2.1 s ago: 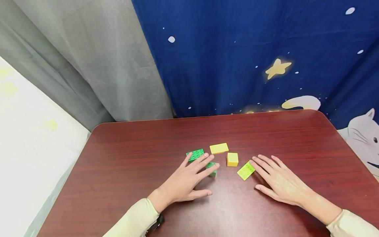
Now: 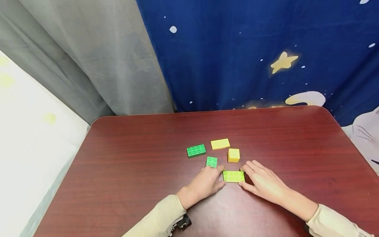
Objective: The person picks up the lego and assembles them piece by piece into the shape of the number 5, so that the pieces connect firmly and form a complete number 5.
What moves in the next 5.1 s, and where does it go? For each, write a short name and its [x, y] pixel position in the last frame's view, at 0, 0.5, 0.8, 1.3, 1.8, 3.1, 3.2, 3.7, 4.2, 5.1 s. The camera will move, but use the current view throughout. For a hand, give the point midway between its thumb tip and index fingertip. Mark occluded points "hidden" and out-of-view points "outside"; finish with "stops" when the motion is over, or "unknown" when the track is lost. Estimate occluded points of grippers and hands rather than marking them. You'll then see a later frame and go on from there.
small green square lego brick: [211, 162] [211, 162] [211, 162] [211, 162] [213, 161] [237, 172] stops
right hand: [239, 179] [237, 171] [220, 164] [209, 162] [211, 162] [235, 174] [236, 174] [235, 177] [235, 177] [232, 176]

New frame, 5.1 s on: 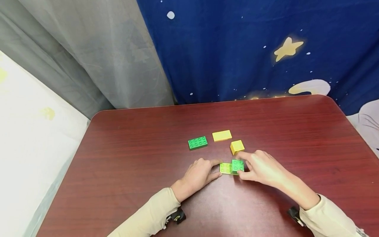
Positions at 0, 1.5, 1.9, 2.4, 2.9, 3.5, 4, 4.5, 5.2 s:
right hand: [235, 169] [236, 170] [235, 170] [236, 169] [235, 169] [234, 170] [228, 153] [207, 142] [199, 143]

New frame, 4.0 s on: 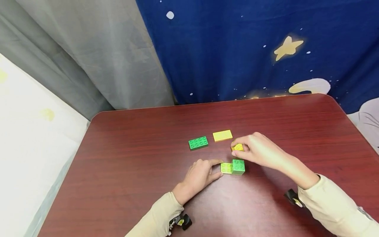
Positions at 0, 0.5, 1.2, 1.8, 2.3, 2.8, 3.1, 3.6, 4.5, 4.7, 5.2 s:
long green lego brick: [198, 143] [198, 143] [198, 143] [209, 137] [223, 140] [234, 151] [235, 158] [235, 162] stops
right hand: [229, 153] [208, 142] [199, 143] [212, 138] [226, 141] [237, 154] [238, 162] [238, 166] stops

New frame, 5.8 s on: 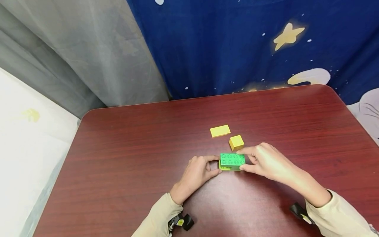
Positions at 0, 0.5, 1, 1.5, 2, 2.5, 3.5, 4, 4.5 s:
left hand: [218, 166] [218, 166] [226, 162] [225, 164] [226, 165] stops
right hand: [235, 163] [235, 164] [235, 165] [235, 165] [240, 165] [247, 150] [234, 145] [236, 141] [238, 139]

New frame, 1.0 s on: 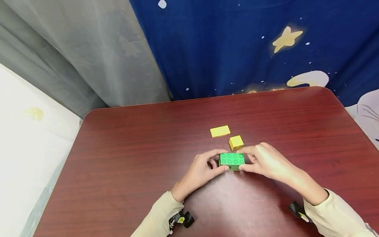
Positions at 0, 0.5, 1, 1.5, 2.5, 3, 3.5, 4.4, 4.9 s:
yellow square lego brick: [236, 143] [236, 143] [236, 143] [236, 143] [235, 144] [237, 140] [239, 137] [234, 147] [230, 150]
right hand: [234, 164] [234, 164] [239, 164] [246, 150] [233, 145] [236, 141] [238, 139] [233, 148] [229, 152]

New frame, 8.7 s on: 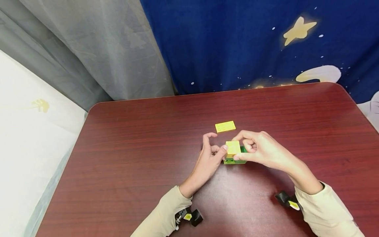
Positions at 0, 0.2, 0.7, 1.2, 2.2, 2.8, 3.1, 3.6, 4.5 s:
left hand: [219, 143] [219, 143] [220, 145] [219, 148] [219, 147] [220, 145] [231, 148] [231, 151] [231, 151]
right hand: [231, 153] [231, 153] [232, 154] [234, 150] [234, 152] [235, 152] [234, 152] [242, 141] [226, 128]

